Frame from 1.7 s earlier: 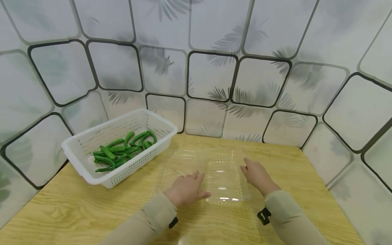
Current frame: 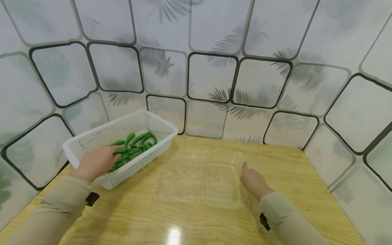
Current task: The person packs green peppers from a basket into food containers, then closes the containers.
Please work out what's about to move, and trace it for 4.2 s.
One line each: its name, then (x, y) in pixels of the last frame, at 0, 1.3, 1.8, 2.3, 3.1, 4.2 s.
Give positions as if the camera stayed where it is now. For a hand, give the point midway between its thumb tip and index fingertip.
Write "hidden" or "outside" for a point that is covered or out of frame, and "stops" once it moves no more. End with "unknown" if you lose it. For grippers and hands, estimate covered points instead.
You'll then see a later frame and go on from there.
pair of slender green peppers: hidden hidden hidden hidden (114, 158) (116, 150)

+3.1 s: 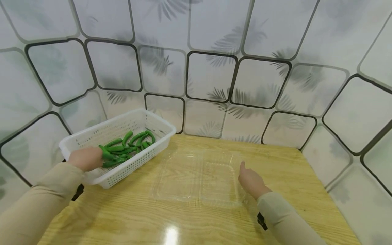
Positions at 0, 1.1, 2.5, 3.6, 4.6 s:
pair of slender green peppers: (111, 157) (114, 149) (128, 135) (172, 131) (200, 144)
left hand: (98, 164) (97, 152) (113, 142) (157, 140) (185, 151)

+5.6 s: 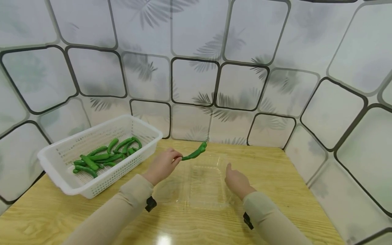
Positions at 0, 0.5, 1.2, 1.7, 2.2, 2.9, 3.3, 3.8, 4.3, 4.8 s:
pair of slender green peppers: (196, 152) (199, 155) (203, 159) (205, 165) (207, 173) (208, 174) (210, 174) (209, 171) stops
left hand: (183, 159) (187, 161) (192, 164) (194, 169) (197, 171) (197, 171) (198, 173) (197, 174) (199, 178) (202, 176)

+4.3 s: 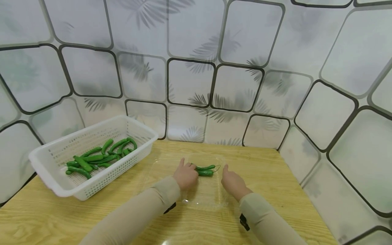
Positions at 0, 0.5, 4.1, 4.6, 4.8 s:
left hand: (195, 179) (198, 177) (96, 178) unknown

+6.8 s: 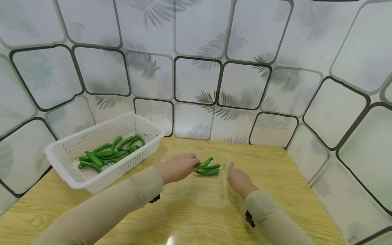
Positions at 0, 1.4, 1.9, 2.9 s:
plump green pepper: (205, 163) (214, 178) (214, 176) (207, 176)
left hand: (197, 168) (207, 177) (206, 174) (171, 152)

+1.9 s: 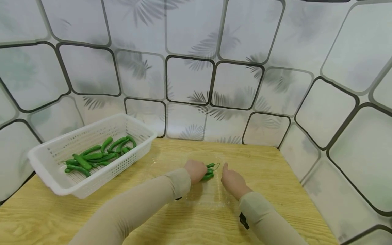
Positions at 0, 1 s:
left hand: (199, 175) (164, 154)

